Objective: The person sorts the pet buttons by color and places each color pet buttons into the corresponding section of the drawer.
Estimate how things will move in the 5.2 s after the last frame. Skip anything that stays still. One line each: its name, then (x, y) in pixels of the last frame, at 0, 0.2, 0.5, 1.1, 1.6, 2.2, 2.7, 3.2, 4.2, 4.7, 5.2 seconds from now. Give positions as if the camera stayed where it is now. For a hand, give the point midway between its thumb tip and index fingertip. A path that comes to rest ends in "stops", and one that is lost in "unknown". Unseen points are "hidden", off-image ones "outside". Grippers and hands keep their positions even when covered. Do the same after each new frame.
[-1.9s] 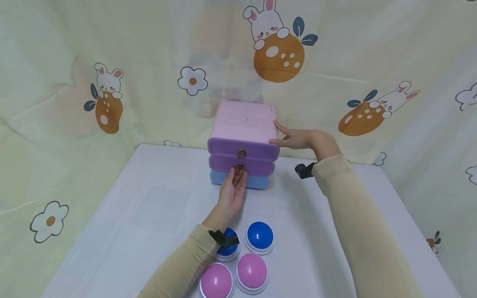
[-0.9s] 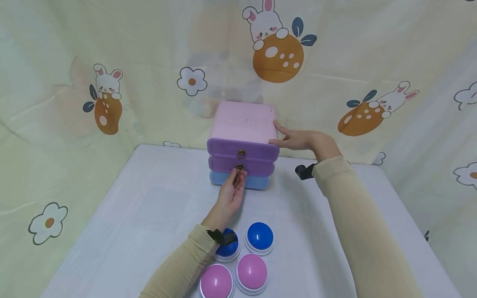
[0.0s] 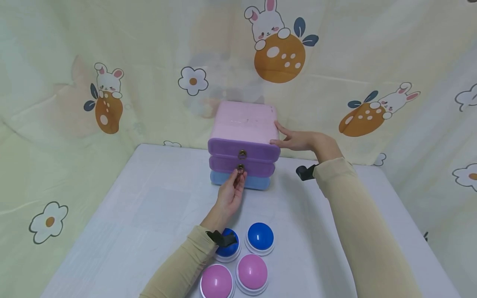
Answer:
purple middle drawer: (242, 166) (242, 166) (242, 166) (242, 167) (242, 168) (241, 171) (241, 174) (241, 177) (240, 180) stops
left hand: (246, 169) (246, 169) (246, 169) (249, 171) (248, 170) (249, 178) (248, 181) (248, 185) (247, 191) stops

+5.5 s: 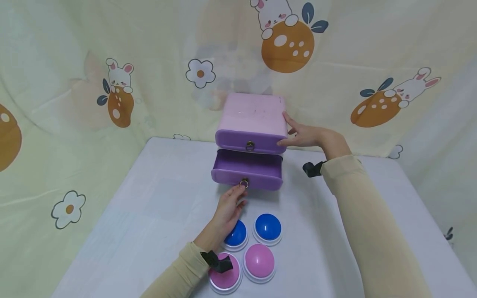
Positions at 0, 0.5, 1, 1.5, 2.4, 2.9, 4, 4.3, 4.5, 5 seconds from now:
blue pet button: (235, 235) (235, 235) (235, 235) (235, 235) (232, 234) (234, 233) (229, 203) (231, 190) (233, 178) (234, 167)
left hand: (253, 185) (250, 186) (239, 186) (238, 203) (247, 234) (248, 238) (244, 207) (245, 193) (247, 180) (249, 166)

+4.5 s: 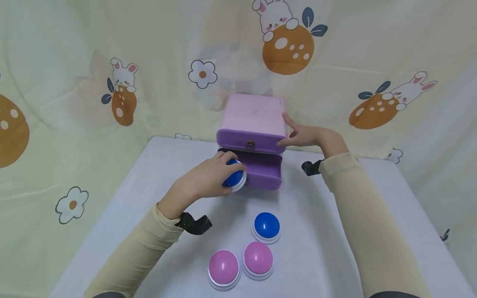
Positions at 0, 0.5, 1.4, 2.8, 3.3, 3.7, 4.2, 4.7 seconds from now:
blue pet button: (233, 176) (235, 166) (236, 159) (236, 165) (235, 164) (236, 164) (235, 163) (232, 161)
left hand: (247, 179) (249, 165) (249, 154) (248, 162) (244, 159) (243, 158) (246, 157) (271, 179)

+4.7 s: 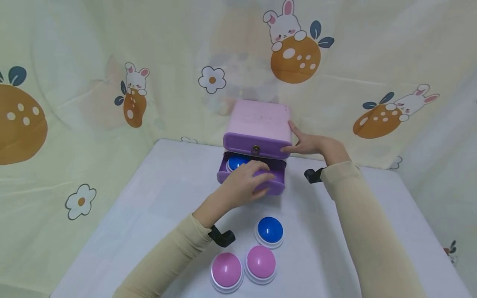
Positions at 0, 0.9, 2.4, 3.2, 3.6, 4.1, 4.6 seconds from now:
blue pet button: (270, 232) (270, 232) (271, 215) (270, 184) (272, 168) stops
left hand: (277, 182) (288, 231) (284, 218) (283, 185) (286, 169) (284, 164) (285, 165)

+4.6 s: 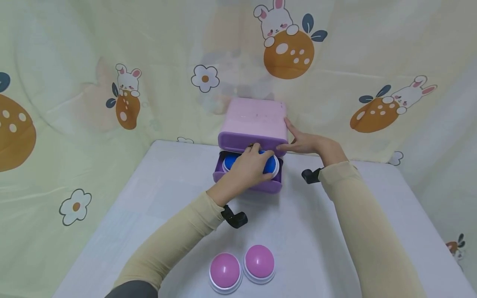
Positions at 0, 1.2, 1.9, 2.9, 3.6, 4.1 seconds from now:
blue pet button: (267, 165) (262, 173) stops
left hand: (280, 163) (277, 172) (275, 170) (231, 170) stops

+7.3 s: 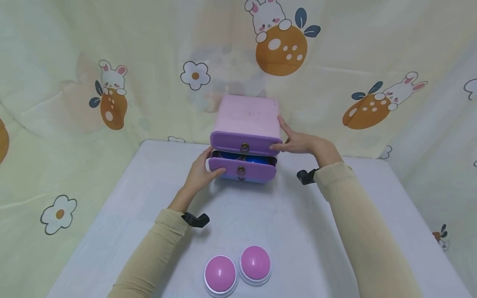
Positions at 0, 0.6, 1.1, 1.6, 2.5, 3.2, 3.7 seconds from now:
left hand: (228, 157) (229, 154) (229, 153) (229, 152) (229, 152) (237, 178) (248, 179)

